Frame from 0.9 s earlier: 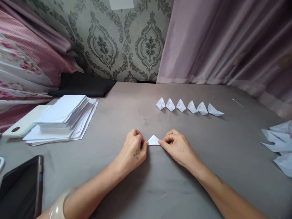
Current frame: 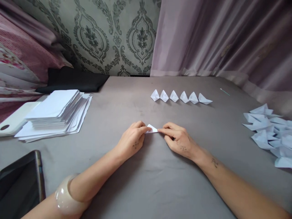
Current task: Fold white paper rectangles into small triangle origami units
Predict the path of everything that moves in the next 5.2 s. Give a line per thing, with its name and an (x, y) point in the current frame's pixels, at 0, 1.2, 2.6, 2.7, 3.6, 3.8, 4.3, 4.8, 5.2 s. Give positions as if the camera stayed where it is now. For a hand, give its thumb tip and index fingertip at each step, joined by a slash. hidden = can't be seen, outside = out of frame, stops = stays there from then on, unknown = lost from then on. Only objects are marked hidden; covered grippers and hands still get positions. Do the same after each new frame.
white folded origami paper: (152, 129) (148, 129) (150, 129) (149, 129) (155, 133) (158, 136) (155, 128) (156, 128) (160, 127)
left hand: (143, 132)/(153, 130) (139, 136)/(148, 132) (147, 132)/(143, 134) (147, 132)/(143, 134) (156, 138)/(150, 139) (158, 142)/(152, 142) (156, 134)/(152, 138) (160, 137)/(153, 141) (153, 134)/(155, 131)
right hand: (168, 134)/(156, 132) (162, 141)/(149, 135) (155, 131)/(149, 128) (154, 130)/(150, 124) (156, 133)/(153, 130) (158, 133)/(157, 135) (163, 124)/(158, 132) (163, 127)/(160, 133) (162, 128)/(156, 126)

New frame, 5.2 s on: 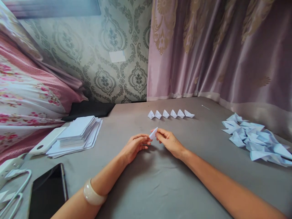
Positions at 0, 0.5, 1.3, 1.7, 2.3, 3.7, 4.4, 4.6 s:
white folded origami paper: (153, 134) (153, 138) (147, 135) (150, 135) (153, 137) (151, 137) (152, 138) (153, 141)
left hand: (149, 139)/(151, 138) (150, 137)/(152, 138) (148, 136)/(148, 136) (151, 137)/(150, 139) (151, 137)/(153, 142) (153, 140)/(151, 134) (152, 140)/(153, 140) (154, 143)/(152, 147)
right hand: (154, 133)/(151, 134) (154, 134)/(154, 134) (151, 139)/(147, 135) (151, 135)/(149, 136) (155, 134)/(154, 141) (152, 138)/(153, 137) (153, 134)/(151, 138) (153, 135)/(154, 142)

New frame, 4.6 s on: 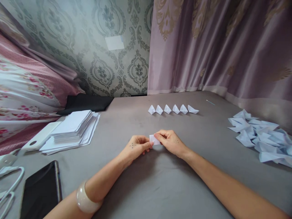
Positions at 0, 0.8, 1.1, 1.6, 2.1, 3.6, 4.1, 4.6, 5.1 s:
left hand: (155, 143)/(152, 146) (146, 142)/(152, 141) (152, 144)/(154, 145) (151, 146)/(152, 148) (151, 140)/(152, 144) (151, 140)/(150, 143) (149, 143)/(154, 144) (147, 146)/(153, 143) (147, 151)/(147, 153)
right hand: (154, 134)/(154, 141) (154, 137)/(152, 140) (158, 139)/(154, 139) (160, 145)/(154, 146) (159, 141)/(157, 145) (157, 139)/(160, 144) (164, 139)/(158, 139) (166, 145)/(160, 147) (156, 139)/(162, 145)

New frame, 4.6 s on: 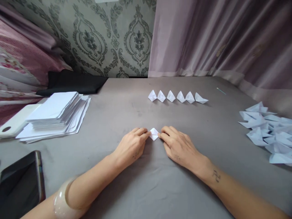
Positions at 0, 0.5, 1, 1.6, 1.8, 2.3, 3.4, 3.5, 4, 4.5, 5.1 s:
white folded origami paper: (154, 134) (153, 135) (153, 136) (152, 127) (152, 128) (151, 131) stops
left hand: (145, 139)/(151, 136) (145, 145)/(145, 146) (141, 134)/(147, 134) (153, 130)/(152, 131) (151, 131)/(150, 133) (149, 134)/(146, 138) (146, 133)/(146, 135) (146, 133)/(145, 135) (144, 139)/(150, 137) (143, 144)/(149, 138) (147, 134)/(149, 131)
right hand: (167, 139)/(160, 140) (155, 132)/(163, 139) (156, 133)/(152, 131) (153, 130)/(153, 129) (153, 132)/(154, 128) (158, 133)/(154, 135) (155, 131)/(155, 136) (154, 131)/(156, 135) (155, 136)/(150, 134) (162, 139)/(151, 132) (161, 138)/(155, 135)

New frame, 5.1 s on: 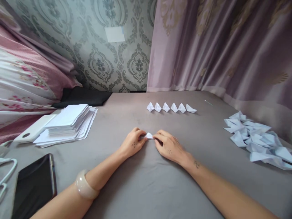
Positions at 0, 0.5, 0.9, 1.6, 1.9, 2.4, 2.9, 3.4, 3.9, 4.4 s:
white folded origami paper: (149, 136) (150, 138) (149, 138) (148, 138) (150, 138) (149, 138) (150, 136) (149, 137) (144, 132) (143, 133)
left hand: (146, 138)/(147, 135) (145, 141)/(147, 140) (149, 138)/(149, 138) (148, 138)/(149, 140) (148, 138)/(149, 141) (142, 137)/(148, 138) (141, 137)/(145, 139) (143, 137)/(146, 138) (139, 131)/(145, 127) (139, 128)/(141, 122)
right hand: (158, 140)/(153, 138) (154, 140)/(151, 138) (152, 139)/(149, 139) (152, 138)/(148, 139) (151, 139)/(148, 141) (155, 139)/(151, 140) (160, 137)/(154, 136) (159, 143)/(152, 142) (149, 141)/(144, 139) (141, 129)/(141, 132)

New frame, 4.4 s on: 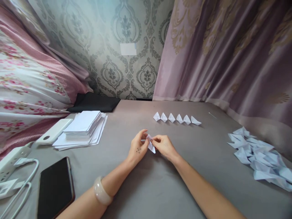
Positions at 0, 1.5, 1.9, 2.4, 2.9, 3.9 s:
white folded origami paper: (151, 144) (149, 140) (150, 139) (148, 140) (142, 140) (140, 135)
left hand: (148, 139)/(150, 133) (145, 136)/(147, 134) (147, 137)/(147, 135) (144, 136)/(146, 138) (140, 137)/(142, 139) (137, 131)/(140, 134)
right hand: (150, 140)/(148, 142) (150, 140)/(146, 142) (152, 141)/(149, 143) (152, 140)/(150, 146) (147, 147)/(144, 148) (144, 142)/(140, 143)

